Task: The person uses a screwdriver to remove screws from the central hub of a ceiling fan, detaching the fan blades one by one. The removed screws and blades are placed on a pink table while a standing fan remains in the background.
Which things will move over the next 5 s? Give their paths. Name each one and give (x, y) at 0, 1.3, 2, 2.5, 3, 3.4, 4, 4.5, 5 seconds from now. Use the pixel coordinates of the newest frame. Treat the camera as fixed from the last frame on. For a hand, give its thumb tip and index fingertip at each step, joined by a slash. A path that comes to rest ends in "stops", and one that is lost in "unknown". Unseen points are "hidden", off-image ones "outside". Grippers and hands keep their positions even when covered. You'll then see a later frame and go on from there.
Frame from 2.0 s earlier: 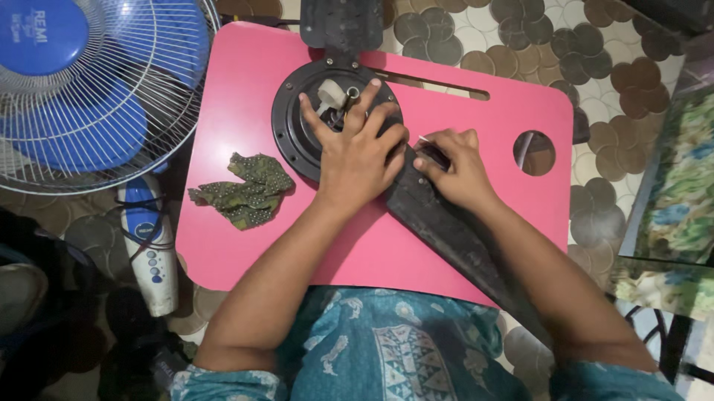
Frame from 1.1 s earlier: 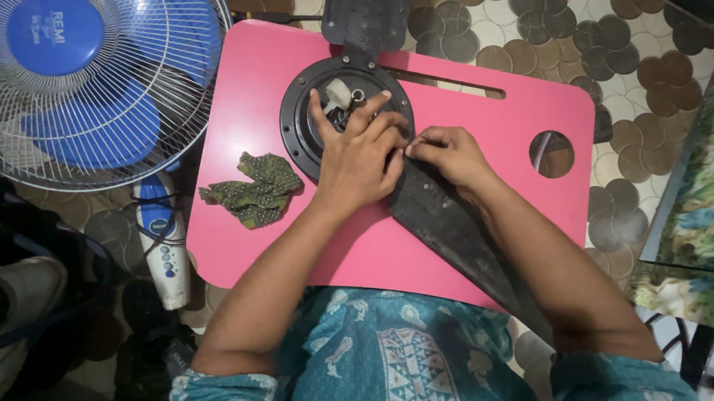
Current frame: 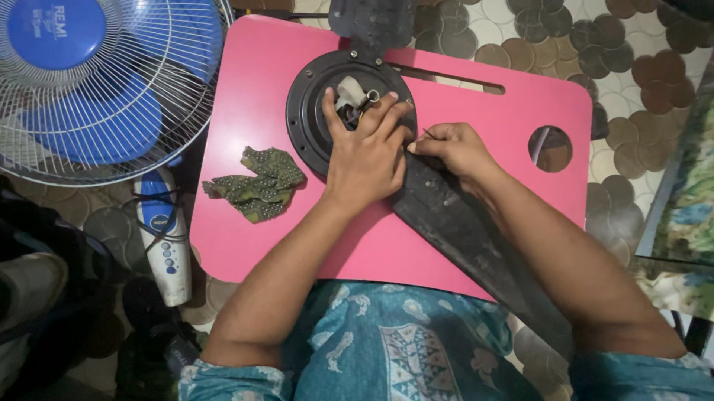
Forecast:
thin metal screwdriver shaft: (431, 135) (434, 137) (440, 133) (439, 132) (437, 140) (438, 130) (447, 142) (449, 143) (449, 134)
left hand: (403, 151)/(400, 137) (376, 108)/(363, 73) (391, 175)/(393, 156) (412, 181)/(403, 117) (400, 185)/(411, 133) (409, 174)/(408, 152) (407, 164)/(404, 150) (406, 165)/(402, 150) (405, 165)/(399, 152)
right hand: (414, 148)/(414, 149) (411, 150)/(418, 155) (417, 146)/(421, 144) (418, 144)/(418, 141) (421, 156)/(424, 156) (419, 156)/(425, 143) (445, 167)/(432, 145) (435, 163)/(426, 146) (431, 156)/(427, 146)

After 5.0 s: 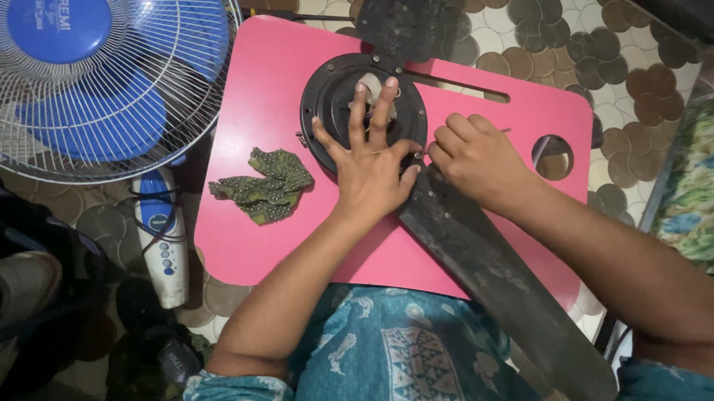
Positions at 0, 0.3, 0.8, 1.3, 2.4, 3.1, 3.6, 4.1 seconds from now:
thin metal screwdriver shaft: (463, 143) (456, 152) (461, 142) (451, 148) (448, 147) (447, 147) (459, 158) (441, 144)
right hand: (445, 164)/(441, 154) (438, 176)/(438, 164) (447, 165)/(446, 152) (464, 159)/(453, 154) (445, 157)/(445, 147) (436, 161)/(442, 152) (454, 162)/(449, 155) (417, 154)/(425, 155)

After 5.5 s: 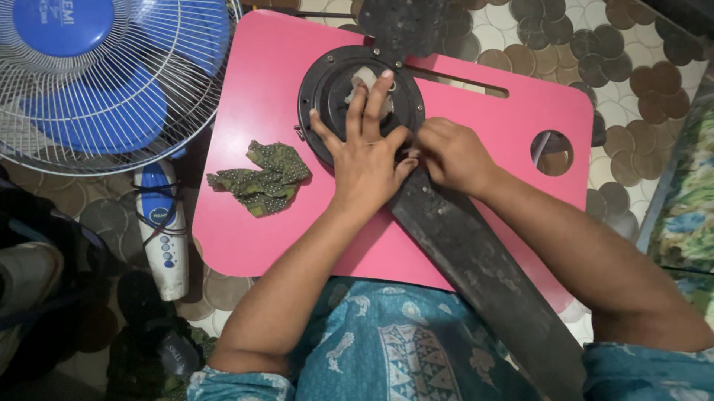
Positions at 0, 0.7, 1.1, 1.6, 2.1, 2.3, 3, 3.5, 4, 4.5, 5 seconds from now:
thin metal screwdriver shaft: hidden (445, 147) (461, 135) (450, 139) (444, 128) (446, 131) (452, 125) (459, 140) (443, 153) (439, 143) (481, 139)
black ceiling fan blade: (486, 274) (486, 274) (486, 274) (486, 274) (486, 274) (464, 271) (469, 269) (459, 268) (461, 270) (462, 273) (468, 267)
left hand: (413, 166)/(400, 149) (414, 167)/(407, 152) (412, 166)/(405, 150) (409, 158)/(408, 147) (415, 158)/(409, 152) (413, 158)/(406, 151) (413, 178)/(410, 148) (413, 179)/(401, 150) (413, 177)/(402, 151) (406, 190)/(406, 152) (412, 186)/(409, 148)
right hand: (426, 156)/(421, 145) (443, 162)/(439, 150) (442, 159)/(438, 145) (428, 163)/(429, 154) (428, 149)/(462, 123) (428, 137)/(426, 134) (432, 136)/(424, 136) (434, 150)/(435, 142) (425, 159)/(420, 158) (418, 155)/(419, 158) (437, 169)/(458, 153)

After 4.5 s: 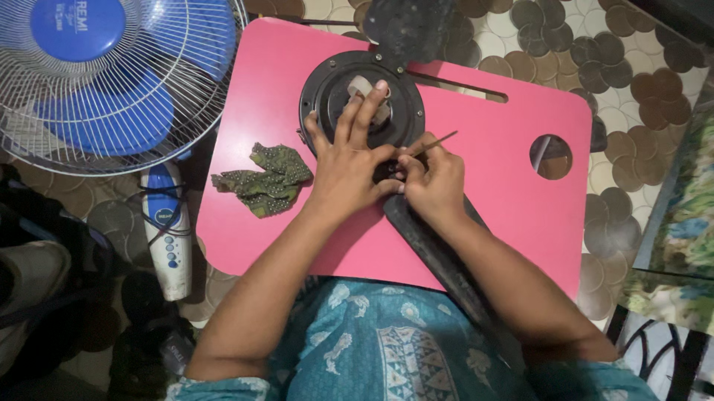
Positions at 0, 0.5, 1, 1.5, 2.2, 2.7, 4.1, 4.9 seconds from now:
long screwdriver with black and yellow handle: (290, 19) (290, 19) (290, 19) (290, 19) (307, 25) (301, 27) hidden (276, 146)
thin metal screwdriver shaft: (430, 146) (471, 141) (448, 107) (455, 114) (461, 189) hidden (468, 94) (369, 198)
black ceiling fan blade: (455, 275) (460, 270) (452, 258) (443, 234) hidden hidden (472, 236) (497, 265)
left hand: (398, 193)/(396, 155) (403, 189)/(399, 151) (392, 161)/(387, 155) outside (295, 14)/(293, 8) (289, 45)/(285, 33) unknown
right hand: (410, 159)/(411, 161) (428, 172)/(449, 155) (415, 143)/(439, 137) (423, 151)/(441, 143) (426, 204)/(448, 198) (433, 205)/(445, 198) (437, 132)/(460, 124) (394, 219)/(390, 202)

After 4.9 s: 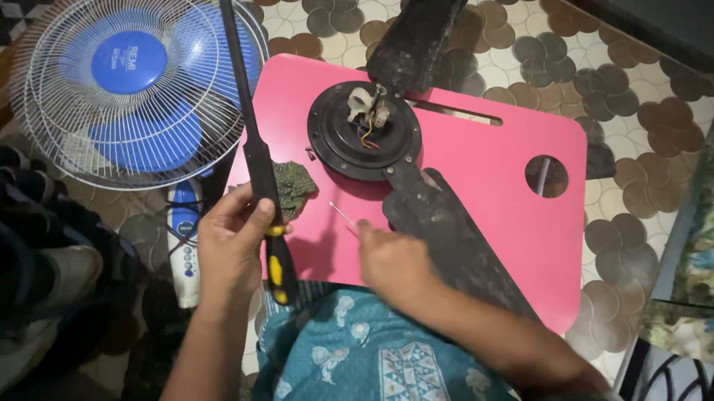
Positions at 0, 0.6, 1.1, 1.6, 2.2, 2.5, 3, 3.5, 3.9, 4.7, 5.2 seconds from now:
long screwdriver with black and yellow handle: (260, 167) (436, 195) (523, 186) (582, 176) (566, 174) (512, 196) (511, 112) (497, 154) (538, 134) (509, 146) (557, 143)
thin metal screwdriver shaft: (349, 219) (347, 243) stops
left hand: (274, 203)/(273, 183) (423, 225)/(418, 206) (405, 187)/(401, 167) (404, 195)/(397, 178) (405, 197)/(396, 179) (403, 197)/(396, 178) (403, 194)/(399, 176) (403, 194)/(398, 178) (404, 194)/(398, 177) (401, 193)/(393, 162) (404, 194)/(393, 163)
right hand: (371, 240)/(369, 225) (435, 165)/(417, 154) (505, 186)/(489, 158) (510, 195)/(483, 170) (493, 187)/(474, 165) (453, 188)/(451, 168) (454, 160)/(464, 159) (433, 171)/(445, 165) (449, 175)/(446, 162) (426, 184)/(431, 175) (438, 180)/(436, 170)

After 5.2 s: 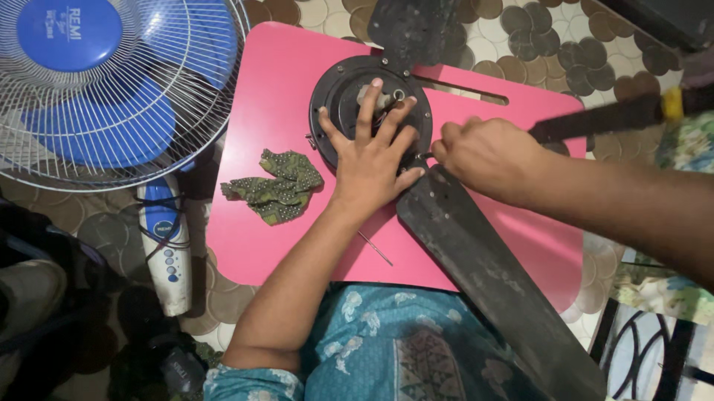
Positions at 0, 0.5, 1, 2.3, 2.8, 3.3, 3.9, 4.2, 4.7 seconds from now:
long screwdriver with black and yellow handle: (602, 120) (600, 101) (599, 134) (488, 176) (571, 209) (600, 158) (593, 141) (592, 127) (610, 152)
left hand: (417, 176)/(407, 142) (418, 176)/(408, 138) (418, 174)/(409, 142) (421, 177)/(411, 161) (409, 190)/(413, 166) stops
right hand: (459, 161)/(456, 149) (455, 160)/(445, 141) (446, 163)/(441, 150) (472, 172)/(453, 162) (470, 193)/(454, 171) (453, 177)/(441, 159) (450, 178)/(440, 159) (441, 173)/(442, 167) (466, 177)/(445, 156)

